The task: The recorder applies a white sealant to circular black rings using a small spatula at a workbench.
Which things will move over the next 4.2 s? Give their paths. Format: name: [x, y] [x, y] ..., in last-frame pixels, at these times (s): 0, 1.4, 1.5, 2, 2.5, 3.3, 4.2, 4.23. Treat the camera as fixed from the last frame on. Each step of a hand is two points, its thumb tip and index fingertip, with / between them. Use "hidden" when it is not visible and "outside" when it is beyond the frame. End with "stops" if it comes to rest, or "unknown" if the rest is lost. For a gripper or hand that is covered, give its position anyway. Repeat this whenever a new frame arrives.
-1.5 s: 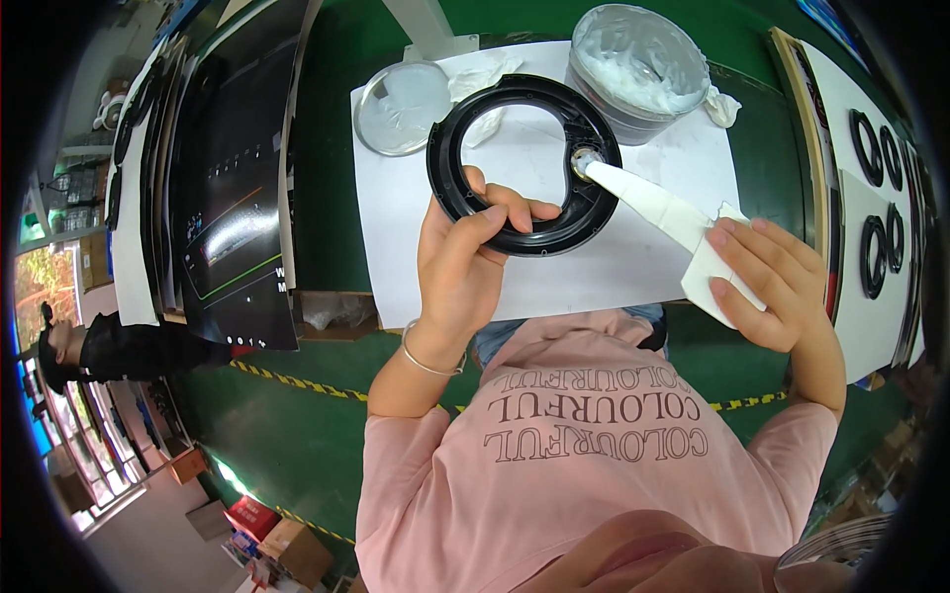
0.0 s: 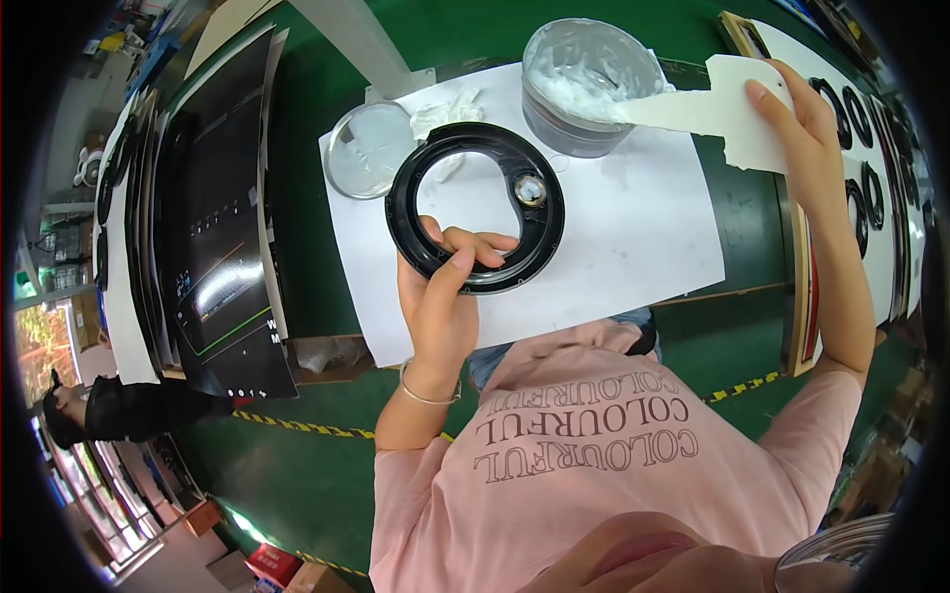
white plastic spatula: [715, 114] [653, 241] [665, 228] [665, 217] [672, 146] [704, 199] [667, 215] [670, 211]
black plastic ring: [475, 208] [493, 205] [492, 205] [486, 202] [487, 200] [496, 197] stops
left hand: [464, 252]/[445, 231] [473, 252]/[455, 217] [474, 254]/[456, 219] [494, 262]/[463, 239] [498, 259]/[470, 240] [494, 249]/[470, 235] [510, 261]/[479, 248] [510, 260]/[479, 247]
right hand: [751, 90]/[742, 65] [710, 281]/[707, 275] [725, 274]/[723, 261] [728, 238]/[722, 224] [716, 149]/[697, 133] [758, 227]/[757, 195] [724, 235]/[716, 212] [731, 225]/[723, 203]

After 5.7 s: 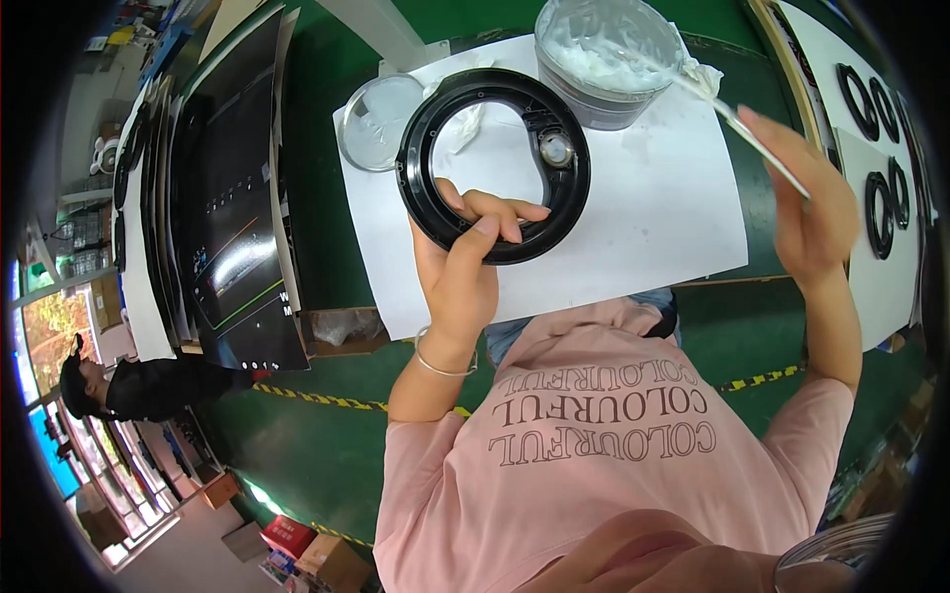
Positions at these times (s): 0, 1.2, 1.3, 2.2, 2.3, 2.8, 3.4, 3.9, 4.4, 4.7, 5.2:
white plastic spatula: [724, 113] [700, 97] [716, 129] [683, 187] [679, 187] [680, 185] [672, 164] [674, 169] [676, 164] [702, 139] [688, 158]
left hand: [492, 221]/[468, 203] [457, 224]/[444, 204] [454, 222]/[441, 204] [500, 220]/[475, 233] [501, 221]/[475, 232] [524, 232]/[493, 223] [505, 216]/[479, 228] [499, 218]/[473, 237] [494, 221]/[467, 235] [487, 218]/[462, 226] [469, 208]/[451, 197]
right hand: [772, 159]/[760, 131] [742, 121]/[728, 107] [750, 146]/[738, 134] [748, 224]/[737, 201] [746, 223]/[734, 201] [744, 201]/[737, 187] [728, 169]/[704, 154] [737, 159]/[716, 141] [732, 149]/[709, 133] [765, 132]/[742, 112] [754, 192]/[741, 164]

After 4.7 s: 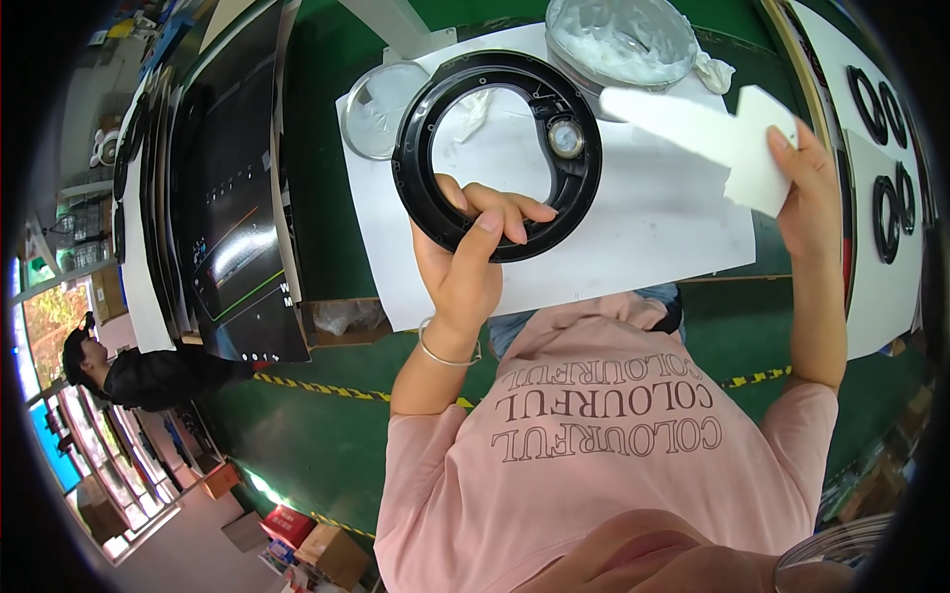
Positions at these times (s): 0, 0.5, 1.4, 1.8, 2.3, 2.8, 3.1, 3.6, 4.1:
white plastic spatula: [712, 135] [701, 154] [754, 138] [732, 157] [747, 192] [743, 95] [749, 112] [756, 161] [726, 166]
black plastic ring: [497, 156] [493, 154] [486, 153] [489, 159] [522, 148] [498, 157] [486, 154] [515, 149] [524, 154]
left hand: [494, 208]/[468, 217] [475, 199]/[457, 186] [479, 201]/[454, 190] [477, 209]/[452, 192] [531, 210]/[501, 201] [508, 215]/[474, 210] [496, 207]/[464, 218] [525, 207]/[492, 199] [539, 220]/[507, 207]
right hand: [777, 131]/[754, 109] [767, 191]/[754, 162] [785, 197]/[775, 179] [768, 168]/[754, 156] [816, 199]/[810, 166] [788, 104]/[770, 90] [773, 119]/[762, 118] [823, 163]/[819, 134] [789, 172]/[787, 140]

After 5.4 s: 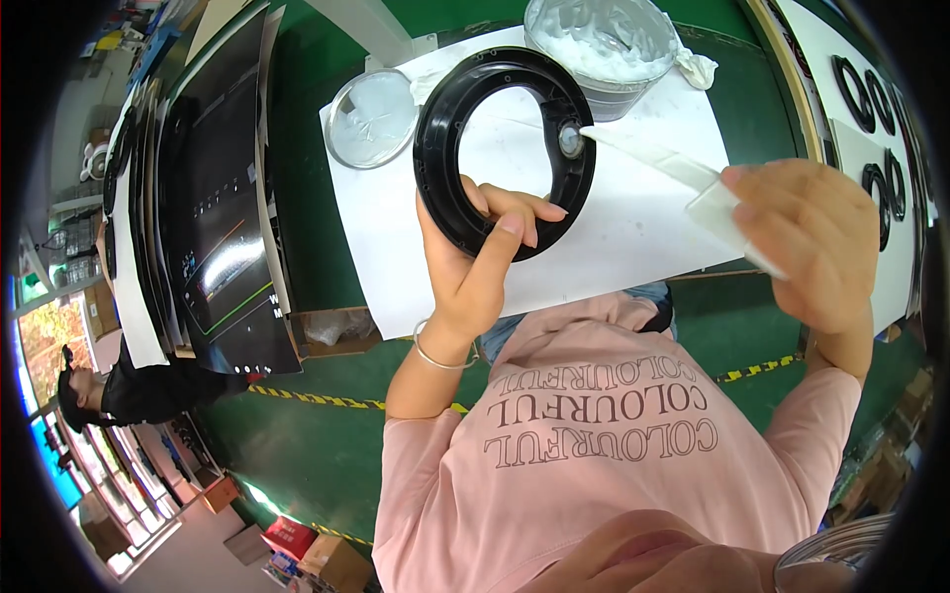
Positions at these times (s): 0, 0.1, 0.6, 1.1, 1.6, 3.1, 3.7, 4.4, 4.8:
white plastic spatula: [690, 181] [700, 174] [699, 156] [697, 154] [675, 162] [668, 182] [738, 71] [719, 87] [723, 60]
black plastic ring: [505, 154] [502, 152] [506, 150] [517, 153] [516, 148] [502, 147] [510, 154] [530, 136] [639, 138]
left hand: [513, 213]/[482, 210] [511, 212]/[479, 211] [514, 215]/[478, 215] [521, 219]/[485, 220] [511, 209]/[481, 208] [488, 199]/[464, 179] [449, 196]/[444, 172] [471, 210]/[453, 180] [522, 194]/[505, 161]
right hand: [748, 240]/[752, 208] [759, 230]/[759, 193] [759, 181]/[755, 161] [760, 145]/[745, 124] [734, 145]/[712, 134] [723, 243]/[732, 225] [795, 97]/[783, 79] [758, 90]/[745, 86] [770, 74]/[755, 61]

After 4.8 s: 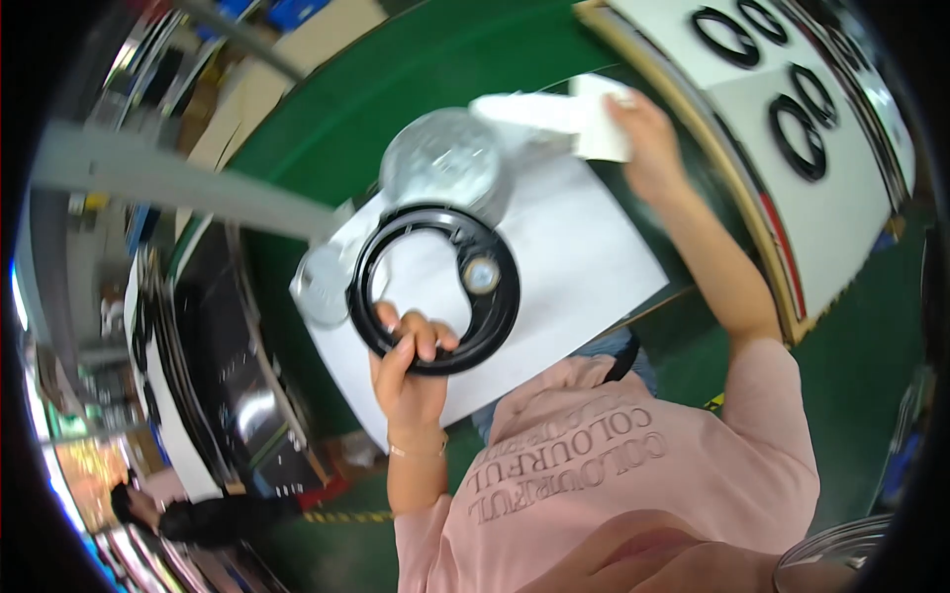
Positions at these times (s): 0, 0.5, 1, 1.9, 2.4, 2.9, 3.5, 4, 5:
white plastic spatula: [564, 114] [548, 79] [546, 91] [618, 59] [619, 26] [573, 28] [461, 120] [505, 95] [508, 289]
black plastic ring: [433, 289] [770, 197] [869, 187] hidden hidden [831, 196] stops
black plastic ring: [186, 314] [186, 314] [186, 314] [186, 314] [188, 307] [179, 317] [335, 375] [359, 347] [376, 319]
left hand: [405, 342]/[391, 320] [742, 203]/[729, 187] [865, 176]/[837, 164] [246, 397]/[233, 387] [184, 321]/[190, 333] [170, 336]/[178, 325] [351, 408]/[337, 376] [355, 368]/[357, 350] [367, 341]/[359, 322]
right hand: [609, 98]/[596, 92] [582, 88]/[586, 77] [568, 108]/[576, 97] [649, 68]/[660, 59] [677, 34]/[678, 23] [625, 2]/outside [444, 77]/[446, 64] [501, 59]/[512, 55] [579, 287]/[564, 294]

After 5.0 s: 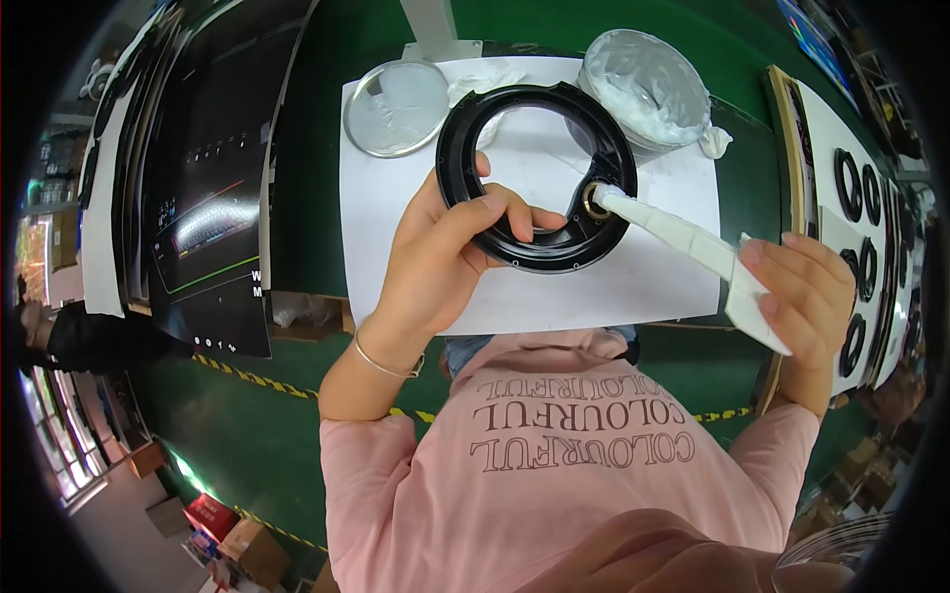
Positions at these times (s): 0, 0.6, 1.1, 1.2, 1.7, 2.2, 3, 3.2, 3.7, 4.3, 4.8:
white plastic spatula: [705, 249] [715, 216] [719, 222] [720, 226] [648, 237] [697, 221] [697, 229] [693, 220] [700, 220] [722, 212] [711, 210]
black plastic ring: [536, 178] [540, 177] [522, 176] [522, 173] [514, 164] [502, 162] [521, 160] [526, 159] [527, 157] [518, 156] [517, 152]
left hand: [494, 194]/[493, 165] [510, 221]/[507, 186] [503, 211]/[493, 185] [506, 207]/[493, 187] [538, 207]/[507, 201] [528, 206]/[496, 207] [524, 211]/[498, 203] [530, 211]/[504, 202] [531, 211]/[505, 202] [526, 207]/[499, 200] [539, 212]/[506, 213]
right hand: [763, 292]/[777, 295] [784, 219]/[779, 196] [789, 239]/[791, 220] [784, 251]/[789, 234] [706, 300]/[693, 282] [752, 285]/[747, 261] [748, 287]/[750, 273] [746, 278]/[754, 263] [743, 283]/[751, 264] [770, 260]/[774, 248] [773, 237]/[778, 217]

